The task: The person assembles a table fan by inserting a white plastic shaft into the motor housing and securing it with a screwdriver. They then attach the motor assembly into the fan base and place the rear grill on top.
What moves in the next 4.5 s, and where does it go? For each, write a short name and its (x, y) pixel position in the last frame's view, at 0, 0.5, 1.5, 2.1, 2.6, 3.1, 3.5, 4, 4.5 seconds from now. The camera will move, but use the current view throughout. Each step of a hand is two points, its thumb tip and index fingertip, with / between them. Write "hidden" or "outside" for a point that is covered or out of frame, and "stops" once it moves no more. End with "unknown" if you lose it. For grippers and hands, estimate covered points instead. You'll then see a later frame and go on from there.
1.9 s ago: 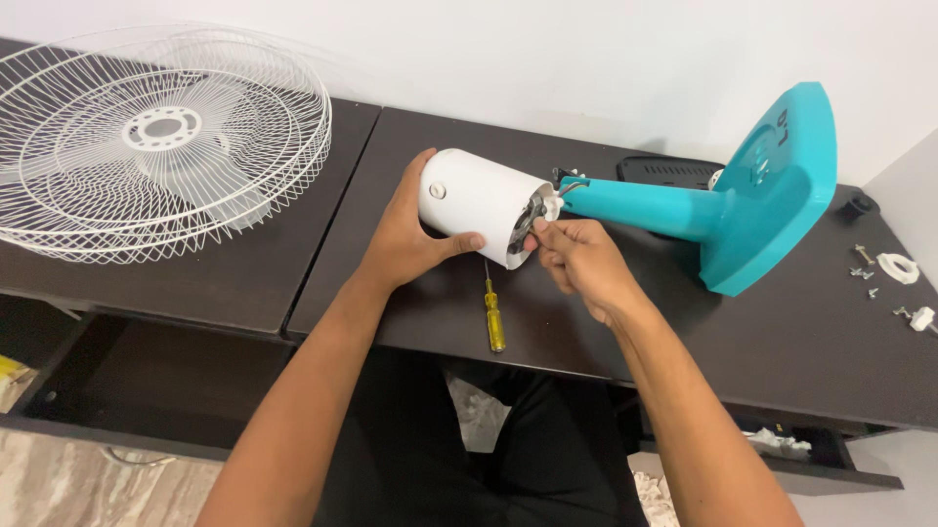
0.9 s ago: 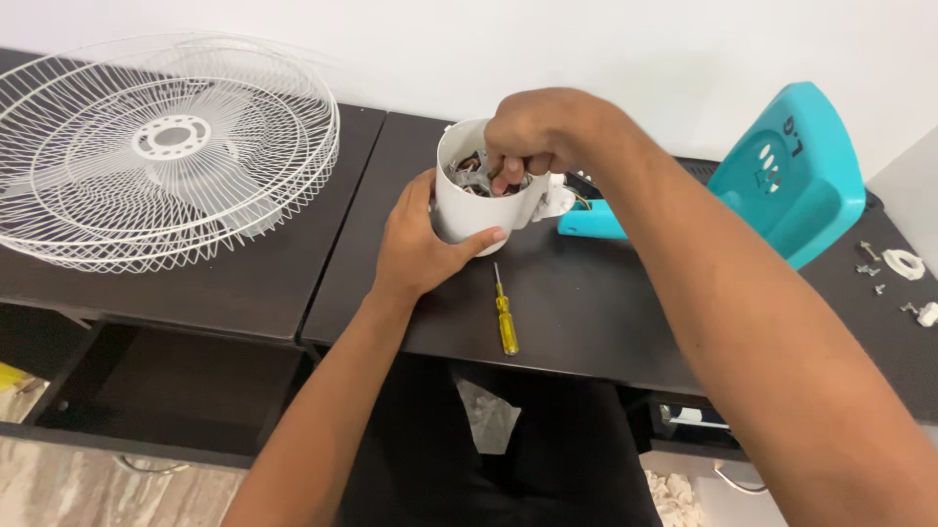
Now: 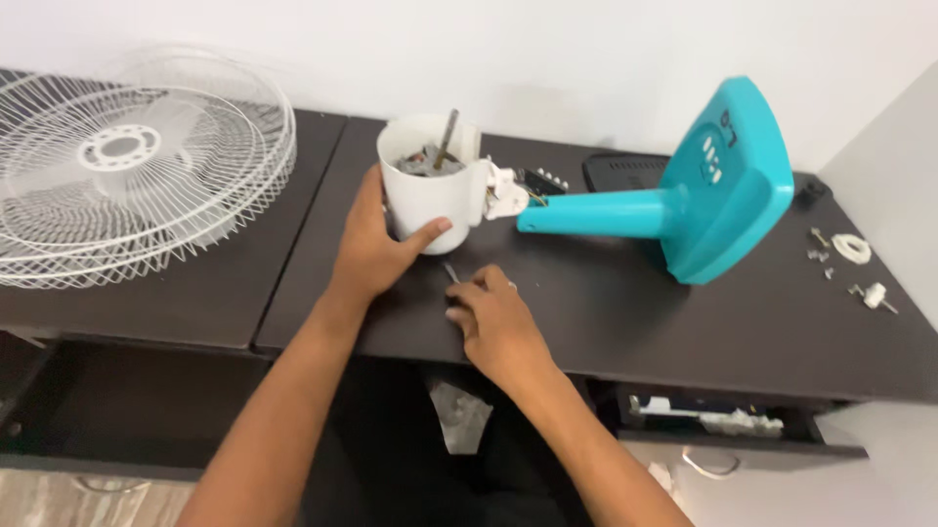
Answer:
white fan motor housing with motor: (432, 184) (433, 189) (432, 190) (405, 181) (406, 179) (406, 180) (408, 183) stops
teal fan base with neck: (701, 190) (701, 190) (707, 194) (625, 112) (603, 113) stops
yellow screwdriver: (453, 277) (645, 323) (753, 306) stops
black switch block with white buttons: (544, 181) (544, 181) (544, 181) (544, 181) (544, 181) (551, 195) (579, 218) (678, 216) (677, 212)
left hand: (449, 227)/(394, 156) (462, 227)/(350, 151) (460, 223)/(399, 169) (441, 207)/(371, 162) (445, 207)/(368, 166) (444, 209)/(368, 168) (447, 211)/(370, 169) stops
right hand: (452, 313)/(453, 290) (655, 328)/(643, 311) (682, 253)/(732, 234) (642, 166)/(666, 151) (614, 183)/(645, 151) (543, 209)/(553, 181) (604, 229)/(599, 216) (677, 233)/(676, 222) (660, 240)/(653, 232)

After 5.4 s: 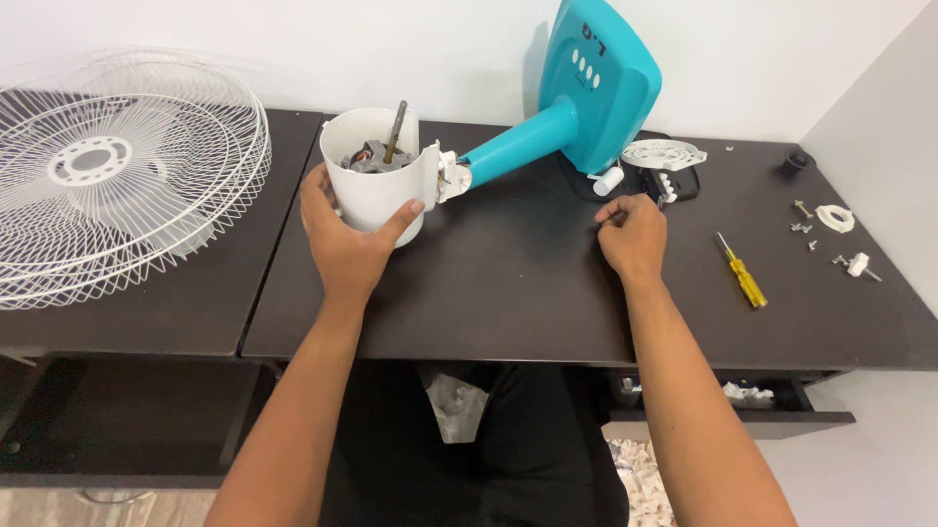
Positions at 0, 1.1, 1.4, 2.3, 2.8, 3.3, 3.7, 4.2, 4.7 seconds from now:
white fan motor housing with motor: (375, 174) (399, 181) (402, 174) (416, 128) (410, 133) (397, 146) (391, 149) (402, 150) (416, 156)
round white vented motor cover: (664, 154) (664, 154) (635, 171) (509, 49) (452, 75) (441, 107) (426, 114) (431, 117) (425, 103)
left hand: (419, 202)/(333, 162) (430, 228)/(357, 168) (402, 204)/(353, 150) (438, 168)/(391, 96) (441, 166)/(386, 97) (440, 170)/(386, 95) (436, 171)/(368, 89) (443, 178)/(379, 89) (420, 88)/(403, 46)
right hand: (613, 224)/(603, 220) (621, 164)/(644, 142) (610, 184)/(633, 172) (553, 23)/(540, 32) (479, 66)/(489, 37) (450, 72)/(439, 49) (433, 55)/(419, 49) (436, 158)/(440, 75) (435, 167)/(439, 79)

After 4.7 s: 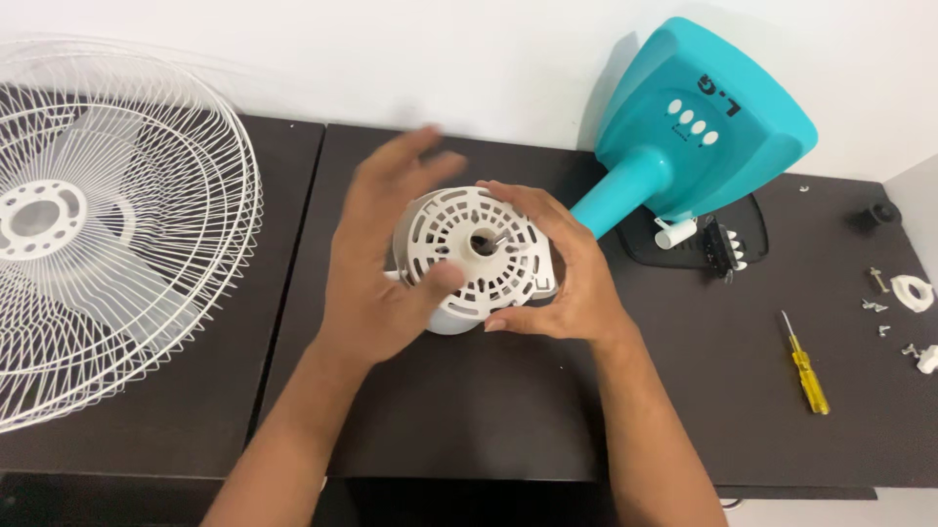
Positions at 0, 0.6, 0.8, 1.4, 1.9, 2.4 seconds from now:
white fan motor housing with motor: (457, 313) (451, 326) (449, 331) (426, 325) stops
round white vented motor cover: (478, 252) (516, 272) (502, 267) (465, 264) (461, 268) (457, 266)
left hand: (484, 280)/(451, 176) (516, 228)/(514, 229) (506, 208)/(512, 203) (477, 204)/(483, 203) (486, 203)/(486, 212) (469, 201)/(473, 206)
right hand: (484, 330)/(494, 194) (481, 334)/(500, 192) (476, 336)/(491, 201) (464, 336)/(459, 206) (463, 336)/(456, 220) (455, 334)/(445, 220)

